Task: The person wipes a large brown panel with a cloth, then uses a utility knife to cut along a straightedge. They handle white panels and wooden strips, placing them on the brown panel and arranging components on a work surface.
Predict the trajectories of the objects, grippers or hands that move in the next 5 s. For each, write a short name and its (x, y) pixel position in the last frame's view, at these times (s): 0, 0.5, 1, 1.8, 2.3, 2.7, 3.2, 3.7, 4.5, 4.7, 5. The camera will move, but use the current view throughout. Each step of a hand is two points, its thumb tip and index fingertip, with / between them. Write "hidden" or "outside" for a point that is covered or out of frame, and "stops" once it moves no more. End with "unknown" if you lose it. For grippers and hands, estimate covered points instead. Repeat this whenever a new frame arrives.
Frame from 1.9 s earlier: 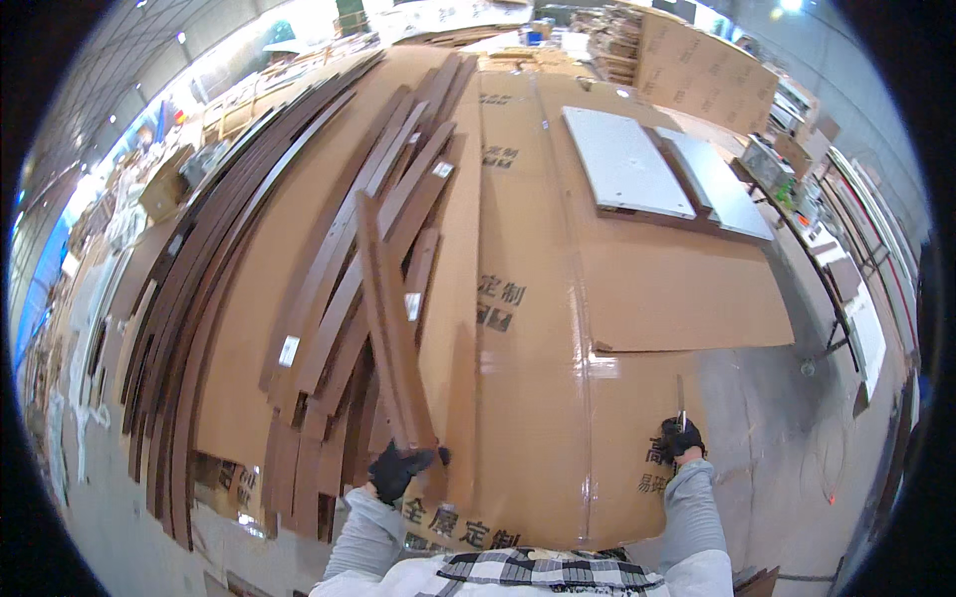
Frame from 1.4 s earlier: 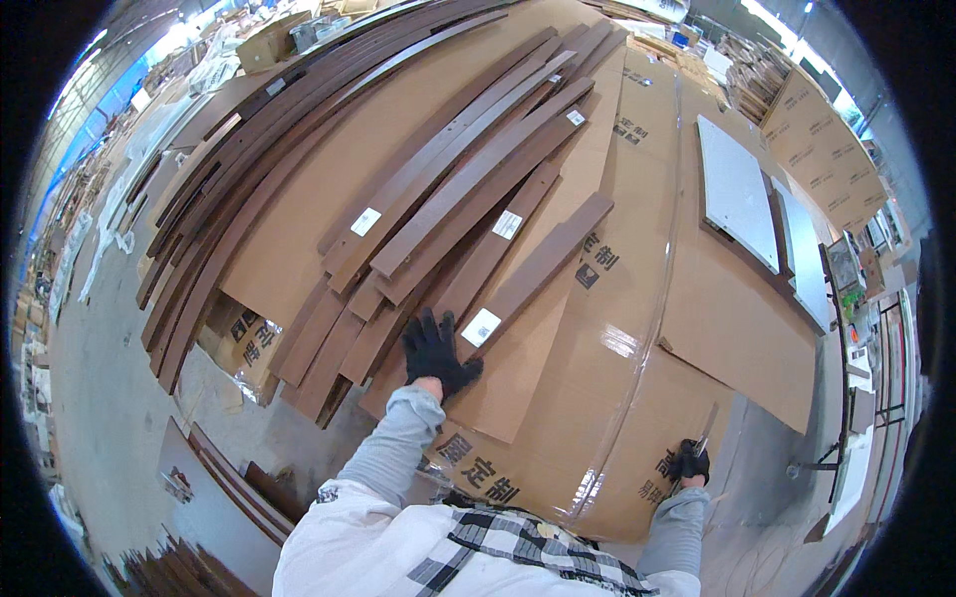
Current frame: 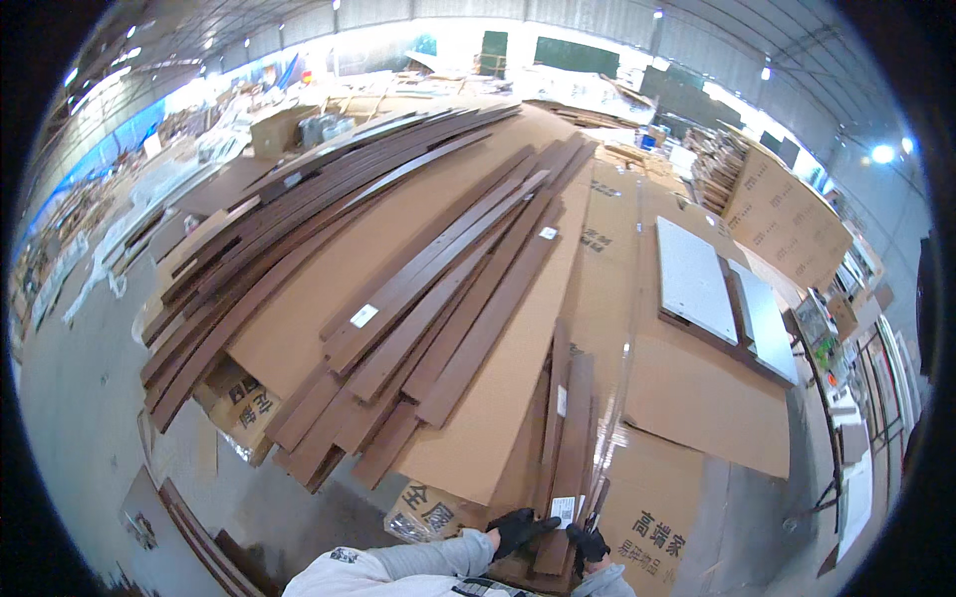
utility knife: (596, 510) (633, 529) (666, 544) (714, 382) (720, 319) (723, 316) (732, 320) (724, 357) (695, 444) (663, 487) (659, 510)
brown wooden strip with drilled holes and middle label: (581, 433) (642, 519) (661, 514) (651, 434) (651, 434) (651, 434) (651, 434) (651, 434) (664, 429) stops
brown wooden strip with label near one end: (569, 470) (582, 495) (600, 488) (585, 465) stops
narrow brown wooden strip with white label: (554, 425) (562, 457) (577, 462) (559, 446) stops
pair of short brown wooden strips: (736, 304) (736, 304) (736, 304) (736, 304) (725, 298) (726, 293) (732, 295) (729, 306) (710, 297) stops
left hand: (567, 525)/(545, 527) (592, 541)/(605, 540) (628, 535)/(617, 523) (570, 531)/(532, 526) (618, 523)/(608, 515) (616, 523)/(607, 514) (609, 522)/(601, 512) (617, 518)/(610, 509) (659, 494)/(643, 483) (659, 507)/(636, 500) (659, 511)/(640, 501)
right hand: (569, 529)/(569, 521) (615, 577)/(616, 551) (658, 559)/(652, 539) (666, 427)/(661, 426) (714, 335)/(726, 335) (713, 332)/(720, 333) (711, 334)/(713, 338) (723, 345)/(716, 346) (696, 453)/(683, 437) (690, 494)/(674, 482) (686, 513)/(671, 505)

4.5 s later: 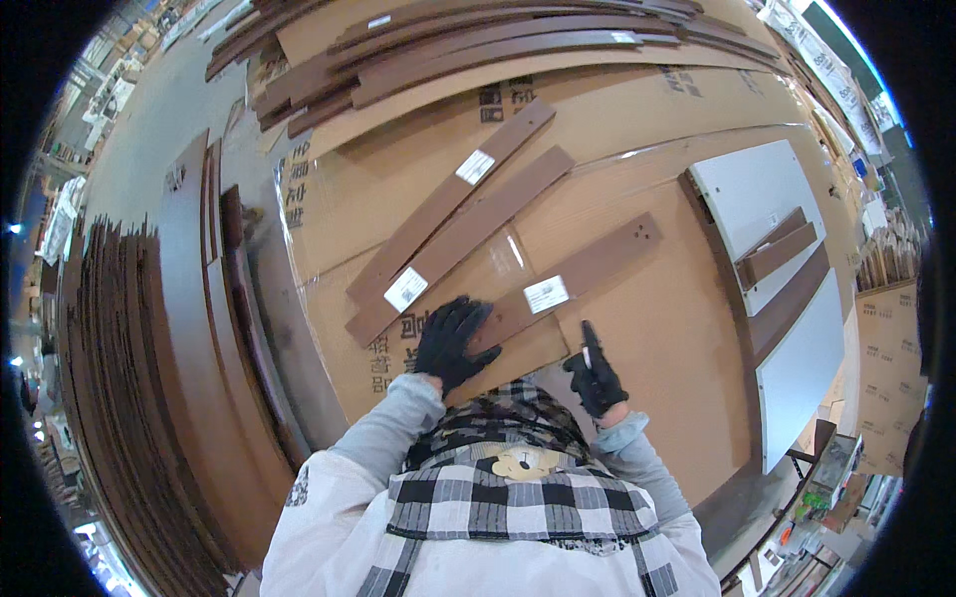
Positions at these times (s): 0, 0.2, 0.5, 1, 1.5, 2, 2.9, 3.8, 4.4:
utility knife: (587, 351) (502, 347) (475, 364) (497, 352) (482, 357) (484, 356) (526, 339) (571, 319) (573, 307)
left hand: (492, 349)/(481, 308) (477, 361)/(457, 317) (470, 363)/(454, 320) (471, 361)/(454, 318) (471, 358)/(456, 318) (477, 357)/(467, 318) (496, 353)/(473, 311) (497, 350)/(478, 308) (469, 364)/(451, 326)
right hand: (575, 362)/(583, 326) (521, 394)/(517, 357) (495, 407)/(486, 374) (503, 400)/(501, 370) (501, 402)/(493, 367) (504, 402)/(498, 366) (548, 374)/(548, 344) (574, 357)/(579, 329) (586, 338)/(589, 315)

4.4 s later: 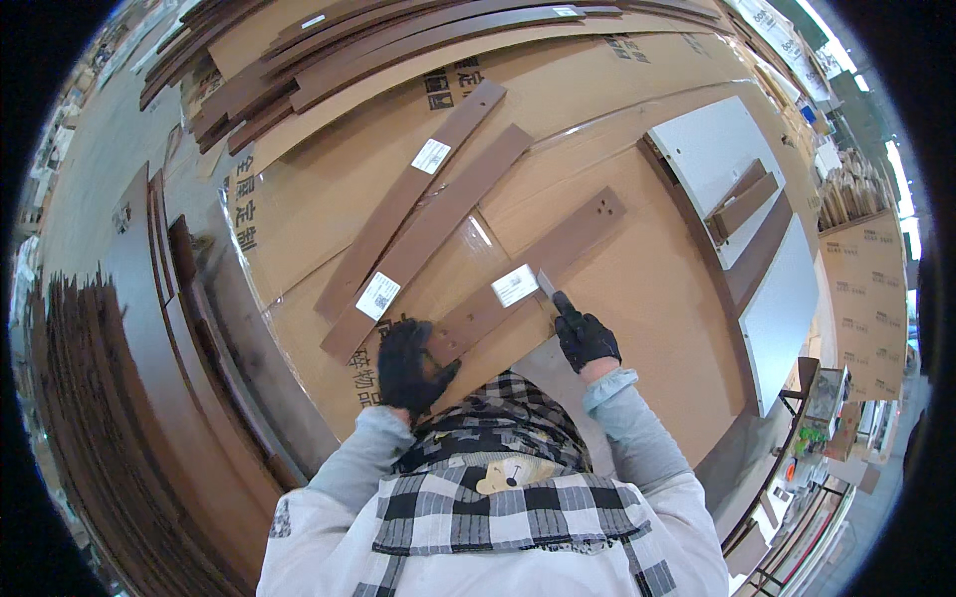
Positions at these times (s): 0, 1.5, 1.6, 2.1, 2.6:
utility knife: (548, 287) (615, 280) (610, 292) (575, 305) (580, 296)
brown wooden strip with drilled holes and middle label: (527, 278) (468, 319) (471, 317) (483, 311) (485, 310)
left hand: (454, 363)/(429, 327) (419, 378)/(398, 326) (461, 362)/(444, 307) (500, 332)/(486, 286) (497, 333)/(484, 286)
right hand: (567, 315)/(566, 292) (599, 297)/(608, 274) (595, 317)/(602, 287) (593, 340)/(591, 310) (607, 325)/(597, 298)

